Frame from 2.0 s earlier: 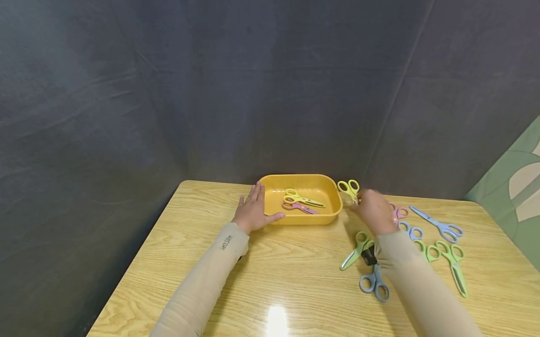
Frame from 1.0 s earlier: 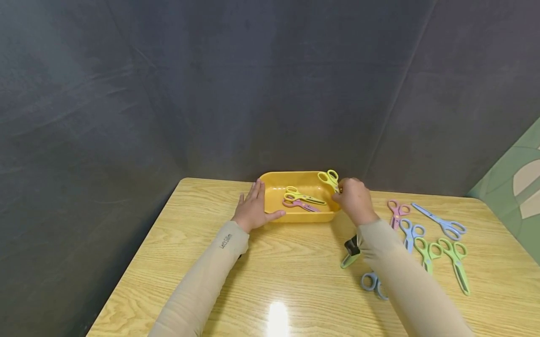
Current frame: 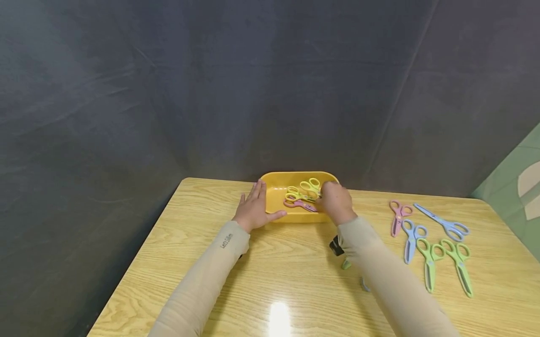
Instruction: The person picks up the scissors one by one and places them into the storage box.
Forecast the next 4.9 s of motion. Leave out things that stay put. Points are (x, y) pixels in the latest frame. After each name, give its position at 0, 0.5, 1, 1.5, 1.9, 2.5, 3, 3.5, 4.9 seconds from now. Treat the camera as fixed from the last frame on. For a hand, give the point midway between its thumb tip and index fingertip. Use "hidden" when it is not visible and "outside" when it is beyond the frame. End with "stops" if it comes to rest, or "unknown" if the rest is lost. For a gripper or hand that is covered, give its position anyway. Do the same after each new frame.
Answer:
right hand: (331, 200) (328, 203) (326, 205) (327, 205) (328, 204) (328, 200) (329, 196) (328, 195) (348, 209)

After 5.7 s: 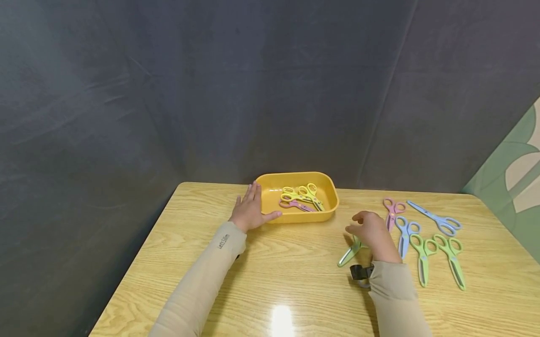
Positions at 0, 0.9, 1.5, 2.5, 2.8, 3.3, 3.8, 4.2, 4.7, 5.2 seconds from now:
green scissors: (352, 251) (358, 253) (361, 256) (365, 259) (366, 260) (366, 259) (360, 252) (359, 253) (358, 250) (357, 238)
right hand: (356, 224) (363, 233) (364, 234) (367, 229) (369, 228) (372, 237) (372, 237) (371, 234) (369, 232) (368, 221)

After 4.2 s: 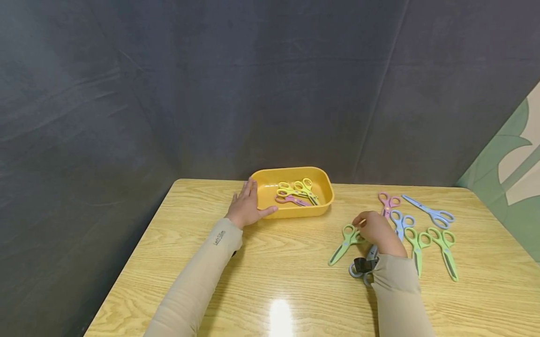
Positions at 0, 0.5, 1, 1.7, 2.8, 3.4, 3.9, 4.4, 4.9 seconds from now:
green scissors: (347, 243) (345, 240) (345, 229) (342, 219) (333, 210) (329, 201) (321, 190) (311, 190) (303, 193)
right hand: (365, 229) (364, 226) (362, 215) (366, 206) (360, 198) (357, 190) (348, 180) (338, 180) (324, 184)

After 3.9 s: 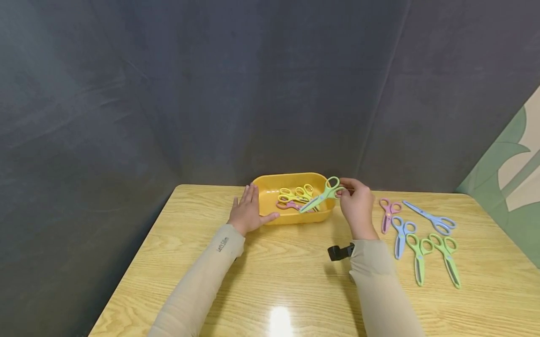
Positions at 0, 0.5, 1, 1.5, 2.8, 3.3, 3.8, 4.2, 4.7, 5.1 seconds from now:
green scissors: (322, 196) (313, 195) (304, 198) (302, 201) (300, 204) (300, 206) stops
right hand: (349, 185) (339, 185) (325, 189) (319, 193) (315, 201) stops

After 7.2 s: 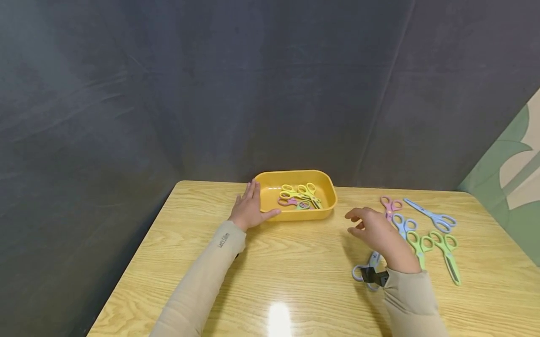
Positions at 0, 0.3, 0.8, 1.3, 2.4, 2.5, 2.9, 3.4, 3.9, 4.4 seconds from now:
right hand: (353, 225) (357, 234) (371, 235) (384, 242) stops

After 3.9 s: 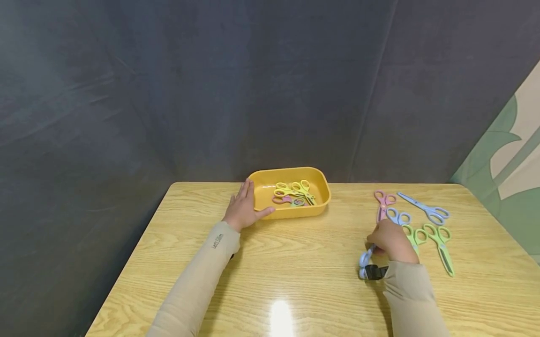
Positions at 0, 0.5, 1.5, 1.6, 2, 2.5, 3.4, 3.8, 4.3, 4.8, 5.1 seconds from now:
blue scissors: (367, 256) (360, 251) (347, 240) (345, 238) (342, 231) (334, 221) (324, 205) (318, 191) (305, 186) (289, 190) (285, 191)

